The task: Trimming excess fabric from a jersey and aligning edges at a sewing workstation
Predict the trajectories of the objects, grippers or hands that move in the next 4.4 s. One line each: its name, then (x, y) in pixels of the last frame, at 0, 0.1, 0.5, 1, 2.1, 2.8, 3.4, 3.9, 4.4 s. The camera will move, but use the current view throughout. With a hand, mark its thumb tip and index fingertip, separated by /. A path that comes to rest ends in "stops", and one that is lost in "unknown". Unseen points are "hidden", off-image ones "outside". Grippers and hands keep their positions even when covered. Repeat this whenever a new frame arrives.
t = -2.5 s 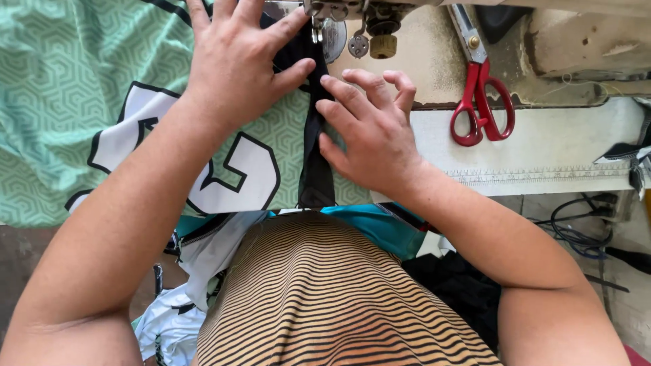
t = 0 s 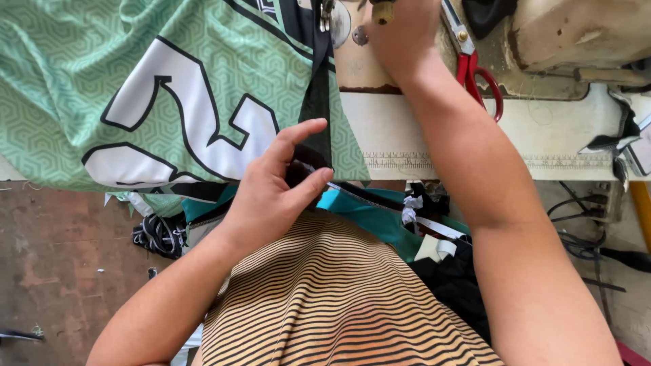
black fabric binding strip: (317, 102) (316, 101) (330, 110) (339, 134) (331, 121) (333, 120) (321, 116) (326, 120) (319, 115)
left hand: (328, 173)/(326, 126) (325, 170)/(325, 127) (347, 188)/(354, 156) (336, 153)/(309, 99) (325, 152)/(314, 85) (328, 149)/(317, 81) (310, 139)/(321, 83) (322, 140)/(317, 79) (313, 133)/(317, 65)

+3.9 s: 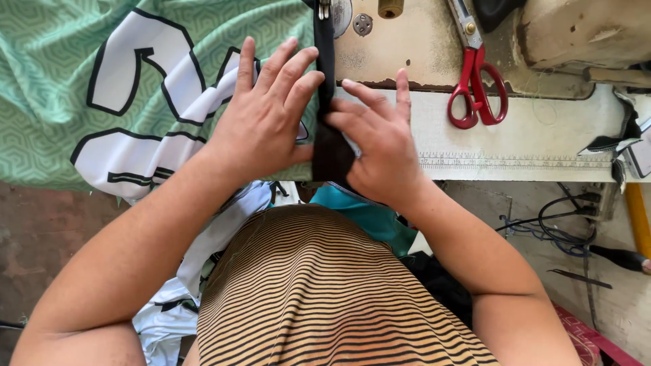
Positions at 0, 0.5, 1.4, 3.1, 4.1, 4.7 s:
green and white jersey: (163, 89) (162, 84) (168, 89) (169, 65) (161, 72) (134, 68)
black fabric binding strip: (327, 122) (319, 115) (375, 100) (330, 92) (337, 102) (337, 102)
left hand: (321, 141)/(317, 76) (312, 133)/(317, 60) (318, 128)/(308, 58) (314, 96)/(319, 32) (233, 168)/(226, 169) (242, 266)/(244, 257)
right hand: (336, 138)/(326, 123) (327, 128)/(316, 106) (388, 80)/(376, 64) unknown

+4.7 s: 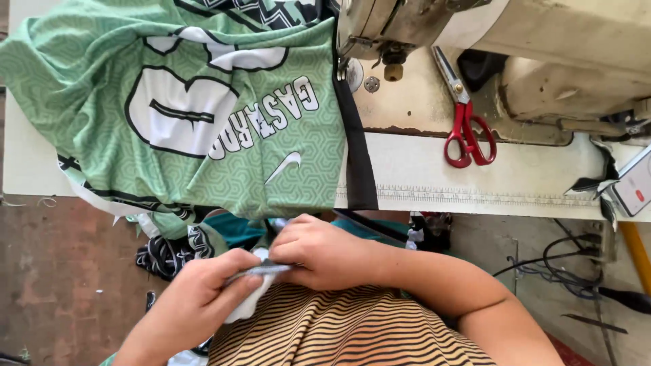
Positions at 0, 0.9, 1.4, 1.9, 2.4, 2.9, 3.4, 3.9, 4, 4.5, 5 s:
green and white jersey: (193, 117) (171, 112) (175, 112) (202, 128) (186, 118) (195, 120) (237, 134) (195, 126) (198, 132) (205, 143) (214, 141)
black fabric binding strip: (355, 142) (355, 142) (355, 142) (355, 142) (355, 142) (420, 190) (254, 95) (198, 114) stops
right hand: (280, 277)/(272, 263) (611, 81)/(617, 35) (371, 207)/(365, 198) (355, 140)/(349, 127) (368, 140)/(374, 117) (421, 215)/(401, 201) (375, 197)/(371, 186) (364, 181)/(361, 175) (360, 180)/(359, 174) (340, 187)/(339, 182) (336, 211)/(340, 211)

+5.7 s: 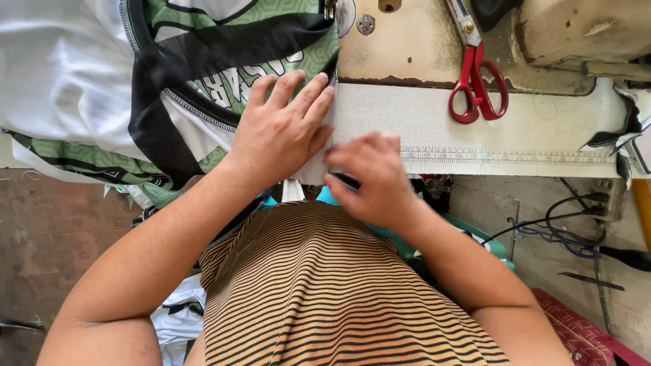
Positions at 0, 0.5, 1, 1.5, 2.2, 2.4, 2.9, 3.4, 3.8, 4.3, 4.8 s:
green and white jersey: (178, 100) (173, 92) (156, 81) (154, 84) (180, 74) (182, 73) (182, 68) (179, 66) (172, 71) (172, 71) (169, 76)
black fabric binding strip: (156, 69) (156, 69) (156, 65) (275, 48) (332, 57) (330, 48) (328, 36) (328, 29) (314, 74) (330, 95) (354, 109)
left hand: (332, 120)/(329, 88) (329, 125)/(329, 86) (265, 38)/(255, 26) (271, 49)/(257, 25) (326, 91)/(318, 93) (328, 99)/(322, 94) (328, 86)/(323, 79) (326, 64)/(322, 48) (342, 108)/(319, 20) (341, 178)/(367, 138) (325, 129)/(307, 92)
right hand: (323, 169)/(325, 162) (331, 104)/(331, 79) (329, 109)/(332, 81) (329, 110)/(331, 81) (330, 107)/(336, 83) (330, 109)/(336, 76) (330, 98)/(333, 48) (326, 77)/(330, 23) (346, 85)/(358, 48) (338, 104)/(342, 72) (352, 105)/(358, 92)

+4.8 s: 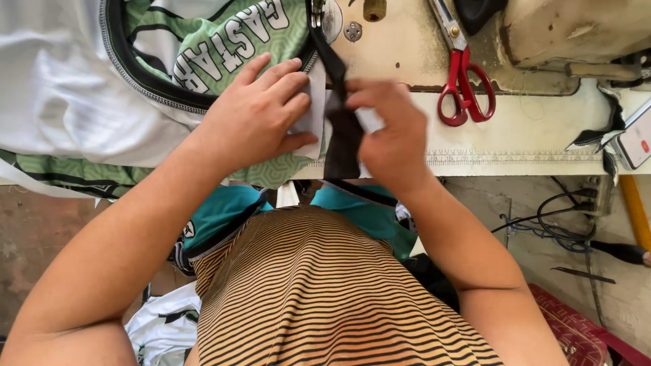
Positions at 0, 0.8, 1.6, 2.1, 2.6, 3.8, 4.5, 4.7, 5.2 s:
green and white jersey: (158, 91) (156, 82) (154, 90) (151, 75) (150, 84) (152, 74) (153, 70) (150, 66) (175, 59)
black fabric binding strip: (343, 120) (305, 121) (311, 124) (303, 113) (395, 99) (390, 89) (300, 116) (300, 111) (315, 110)
left hand: (316, 138)/(297, 103) (297, 115)/(309, 74) (303, 122)/(311, 76) (295, 96)/(302, 64) (305, 120)/(307, 111) (288, 99)/(297, 94) (290, 101)/(307, 78) (291, 90)/(307, 69) (297, 83)/(303, 68)
right hand: (341, 115)/(347, 102) (306, 142)/(308, 108) (317, 133)/(313, 108) (315, 122)/(313, 93) (387, 91)/(373, 71) (386, 87)/(374, 65) (313, 132)/(309, 109) (315, 118)/(311, 96) (332, 119)/(317, 89)

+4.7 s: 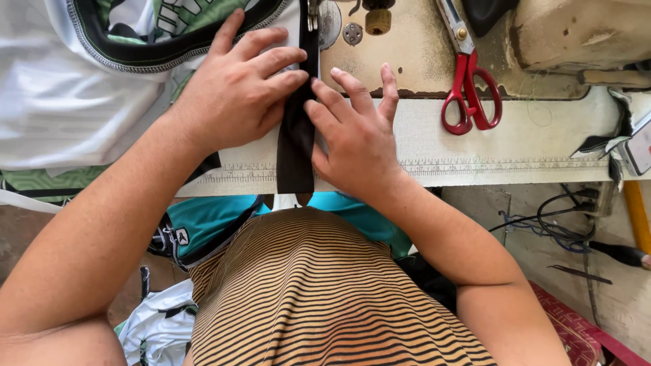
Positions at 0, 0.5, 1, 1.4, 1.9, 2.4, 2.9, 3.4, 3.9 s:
green and white jersey: (132, 81) (159, 73) (124, 75) (122, 84) (130, 77) (123, 63) (106, 64) (105, 79) (98, 76)
black fabric binding strip: (297, 122) (313, 122) (405, 89) (300, 125) (302, 123) (307, 114) (313, 109) (316, 120) (306, 114)
left hand: (287, 99)/(304, 76) (294, 93)/(301, 76) (289, 94)/(300, 80) (286, 97)/(292, 89) (294, 99)/(306, 82) (295, 66)/(306, 56) (285, 45)/(302, 29) (328, 194)/(325, 143) (310, 70)/(295, 16)
right hand: (313, 130)/(309, 107) (331, 130)/(315, 100) (398, 81)/(368, 66) (321, 146)/(305, 116) (321, 144)/(311, 114) (454, 77)/(452, 58) (586, 88)/(602, 72) (341, 132)/(339, 118) (311, 167)/(309, 147)

